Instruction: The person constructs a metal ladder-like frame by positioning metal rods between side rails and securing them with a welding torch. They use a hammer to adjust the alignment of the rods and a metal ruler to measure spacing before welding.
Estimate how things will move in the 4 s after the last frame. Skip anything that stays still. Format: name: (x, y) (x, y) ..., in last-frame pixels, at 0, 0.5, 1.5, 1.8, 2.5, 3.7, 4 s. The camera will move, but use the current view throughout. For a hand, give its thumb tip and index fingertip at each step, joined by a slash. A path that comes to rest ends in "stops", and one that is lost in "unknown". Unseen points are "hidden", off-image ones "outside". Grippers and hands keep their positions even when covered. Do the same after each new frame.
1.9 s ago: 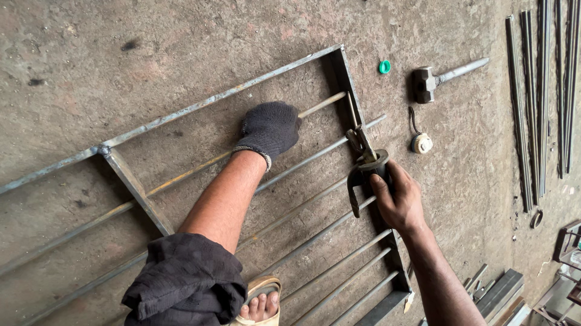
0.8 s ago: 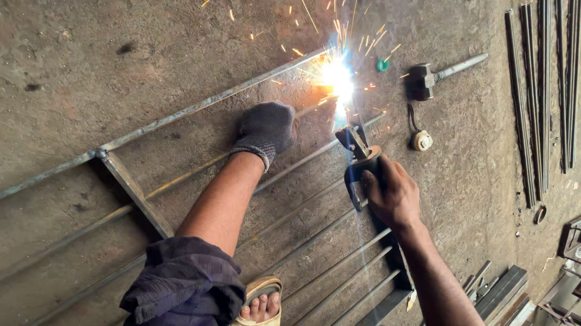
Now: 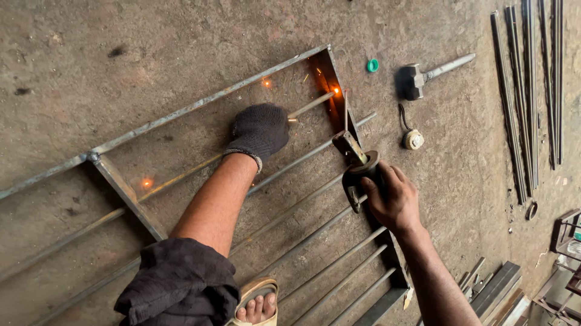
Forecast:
welding electrode holder: (364, 170) (360, 169) (356, 166) (358, 163) (358, 166) (354, 164) (359, 169)
left hand: (289, 124)/(280, 124) (290, 124)/(280, 124) (284, 128)/(276, 127) (287, 127)/(278, 126) (288, 125)/(277, 123) (281, 134)/(275, 126) (282, 127)/(273, 123)
right hand: (365, 181)/(376, 161) (360, 177)/(371, 157) (356, 174)/(366, 152) (359, 175)/(362, 160) (362, 174)/(372, 154) (353, 170)/(361, 156) (362, 178)/(369, 159)

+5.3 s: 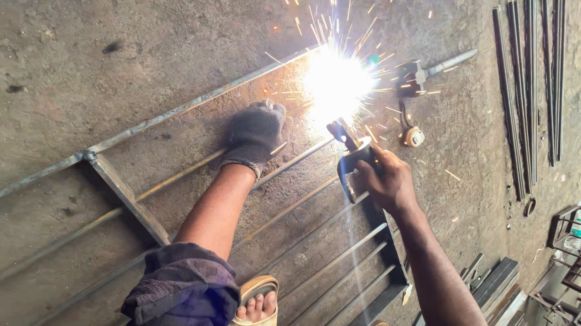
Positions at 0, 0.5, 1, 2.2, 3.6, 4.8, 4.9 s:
welding electrode holder: (359, 158) (358, 159) (357, 158) (354, 156) (486, 321) (464, 304) (473, 297)
left hand: (288, 124)/(275, 118) (285, 121)/(274, 115) (286, 121)/(275, 113) (284, 121)/(274, 113) (433, 153)/(439, 137) (448, 173)/(443, 156) (450, 179)/(443, 160)
right hand: (360, 163)/(372, 145) (362, 168)/(370, 150) (359, 166)/(371, 148) (358, 161)/(367, 143) (473, 324)/(491, 316) (450, 296)/(465, 297) (449, 281)/(463, 280)

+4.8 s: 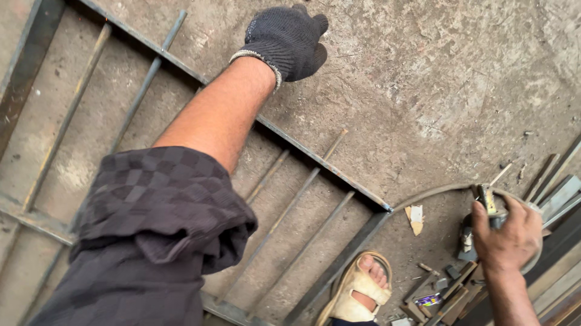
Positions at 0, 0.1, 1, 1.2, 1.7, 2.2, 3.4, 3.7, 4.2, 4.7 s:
welding electrode holder: (491, 217) (483, 208) (454, 218) stops
small white tape measure: hidden hidden (318, 174) (354, 188) (414, 199) (395, 198) (380, 179) (381, 185) (377, 186) (375, 187)
thin round metal rod: (247, 199) (247, 199) (247, 199) (247, 199) (166, 232) (169, 225) (165, 215) stops
left hand: (319, 47)/(316, 23) (315, 57)/(310, 31) (270, 151)/(273, 158) (194, 154)/(201, 161) (214, 171)/(206, 165) (211, 169)/(202, 167) (211, 160)/(206, 154) (207, 161)/(203, 153) (204, 160)/(208, 160) (202, 159)/(202, 158)
right hand: (476, 208)/(506, 206) (456, 190)/(481, 185) (311, 194)/(306, 164) (344, 206)/(339, 187) (389, 211)/(391, 194) (371, 213)/(373, 196) (352, 199)/(357, 181) (352, 202)/(357, 184) stops

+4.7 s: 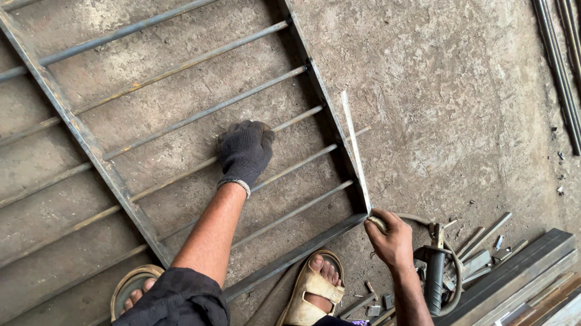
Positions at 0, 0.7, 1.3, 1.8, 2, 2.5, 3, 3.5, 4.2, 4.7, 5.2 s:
small white tape measure: (377, 224) (375, 223) (374, 222) (374, 224) (375, 224) (376, 224) (374, 224) (354, 199) (348, 200) (348, 209) (349, 208)
right hand: (368, 222)/(373, 211) (367, 221)/(372, 210) (365, 221)/(370, 209) (366, 222)/(371, 210) (367, 222)/(371, 211) (366, 222)/(371, 210) (366, 223)/(370, 212) (349, 202)/(349, 193) (344, 200)/(344, 193) (343, 208)/(345, 198) (344, 208)/(345, 198)

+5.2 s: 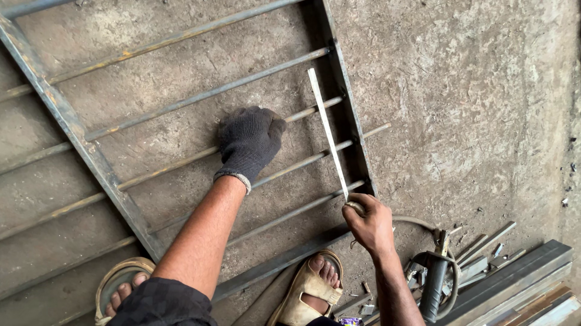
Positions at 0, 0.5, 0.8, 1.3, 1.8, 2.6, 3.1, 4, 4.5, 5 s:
right hand: (348, 208)/(351, 197) (346, 209)/(348, 197) (345, 208)/(348, 198) (345, 209)/(348, 198) (347, 216)/(350, 206) (341, 217)/(344, 206) (356, 208)/(359, 199) (354, 199)/(355, 191) stops

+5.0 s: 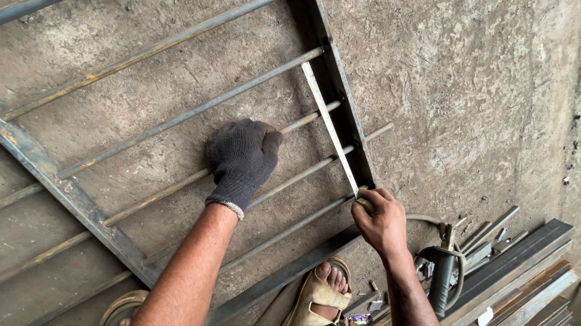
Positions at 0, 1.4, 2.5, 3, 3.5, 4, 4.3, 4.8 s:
small white tape measure: (365, 205) (374, 244) (374, 241) (374, 241) (373, 241) (372, 239) (373, 239) (376, 246)
right hand: (360, 204)/(361, 194) (368, 243)/(371, 232) (368, 240)/(371, 228) (368, 239)/(372, 228) (368, 239)/(371, 228) (367, 239)/(370, 228) (367, 239)/(370, 228) (369, 243)/(372, 232)

